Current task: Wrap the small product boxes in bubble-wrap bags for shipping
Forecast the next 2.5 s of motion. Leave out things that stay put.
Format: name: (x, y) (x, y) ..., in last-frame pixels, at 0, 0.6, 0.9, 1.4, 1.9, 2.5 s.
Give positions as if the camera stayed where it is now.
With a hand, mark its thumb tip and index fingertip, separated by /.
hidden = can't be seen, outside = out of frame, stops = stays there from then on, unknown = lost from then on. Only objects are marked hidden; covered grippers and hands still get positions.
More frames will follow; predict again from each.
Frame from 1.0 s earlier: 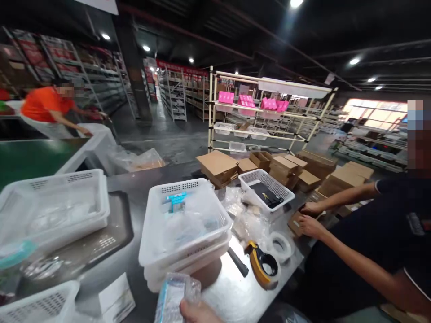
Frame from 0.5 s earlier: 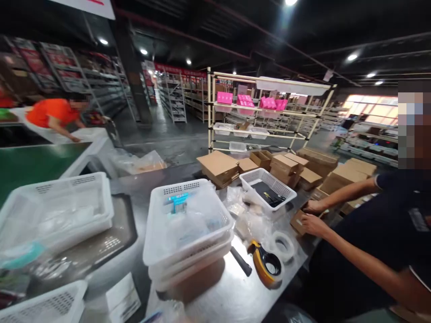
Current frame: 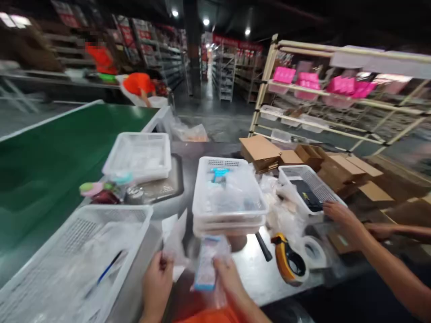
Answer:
small blue product box: (207, 263) (199, 287) (214, 258) (195, 295) (202, 267) (210, 259)
clear bubble-wrap bag: (178, 244) (208, 269) (189, 271) (201, 275) (196, 275) (203, 264)
left hand: (172, 257)/(169, 263) (194, 262)/(191, 271) (175, 259)/(169, 269) (188, 267)/(186, 273) (180, 264)/(187, 265) (184, 269)/(189, 264)
right hand: (215, 257)/(212, 258) (197, 272)/(198, 275) (216, 259)/(214, 248) (196, 277)/(195, 279) (211, 275)/(208, 260) (215, 253)/(213, 245)

